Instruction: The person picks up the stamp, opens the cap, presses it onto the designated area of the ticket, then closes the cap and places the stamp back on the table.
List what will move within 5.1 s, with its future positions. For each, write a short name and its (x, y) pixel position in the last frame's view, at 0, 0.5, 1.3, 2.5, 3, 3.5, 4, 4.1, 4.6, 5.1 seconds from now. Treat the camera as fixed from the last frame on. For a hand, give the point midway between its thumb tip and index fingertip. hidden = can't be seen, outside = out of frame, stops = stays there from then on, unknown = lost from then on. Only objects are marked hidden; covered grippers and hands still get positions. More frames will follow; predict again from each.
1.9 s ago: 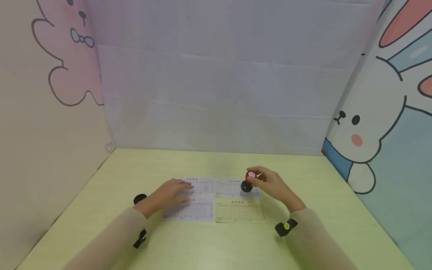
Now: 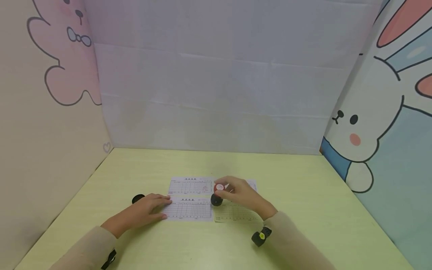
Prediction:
red and black stamp: (218, 194) (206, 201) (203, 206) stops
right hand: (214, 190) (202, 196) (197, 201) stops

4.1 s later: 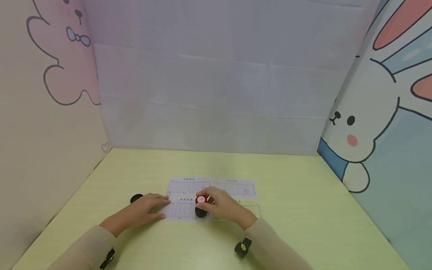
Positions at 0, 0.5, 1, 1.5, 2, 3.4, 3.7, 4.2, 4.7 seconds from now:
red and black stamp: (201, 206) (201, 206) (201, 206) (200, 206) (204, 202) (232, 201) (237, 202) (246, 205) (253, 207)
left hand: (167, 209) (167, 209) (167, 209) (167, 209) (167, 209) (206, 208) (214, 210) stops
right hand: (195, 202) (196, 202) (195, 201) (195, 200) (199, 197) (228, 196) (233, 197) (243, 200) (248, 202)

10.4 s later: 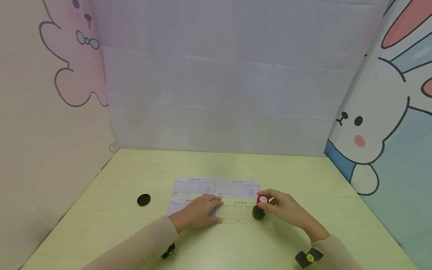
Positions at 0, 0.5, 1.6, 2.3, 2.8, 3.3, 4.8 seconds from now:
red and black stamp: (261, 207) (262, 200) (255, 197) (254, 198) (254, 198) (253, 198) (248, 197)
round black stamp cap: (144, 200) (144, 200) (144, 200) (144, 200) (143, 199) (145, 198) (192, 192)
left hand: (221, 212) (221, 212) (184, 195) (152, 195) (146, 201) (148, 200) (194, 194)
right hand: (257, 200) (259, 194) (254, 190) (253, 191) stops

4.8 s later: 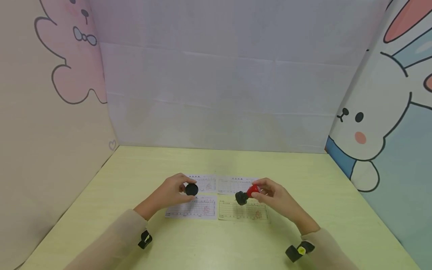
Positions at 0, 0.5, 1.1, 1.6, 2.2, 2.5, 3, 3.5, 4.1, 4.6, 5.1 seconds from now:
red and black stamp: (248, 195) (245, 193) (242, 192) (237, 191) (236, 191) (237, 191) (238, 191) (238, 190) (243, 187) (254, 191) (269, 193)
round black stamp cap: (192, 190) (203, 190) (214, 191) (219, 191) (223, 191) (224, 191) (225, 191) (225, 190) (230, 189) (247, 198) (264, 200)
left hand: (194, 192) (206, 192) (218, 192) (223, 191) (224, 193) (225, 194) (227, 193) (228, 192) (224, 190) (213, 190) (201, 185)
right hand: (252, 191) (251, 190) (247, 192) (242, 191) (241, 191) (242, 192) (242, 191) (242, 189) (248, 186) (256, 185) (268, 187)

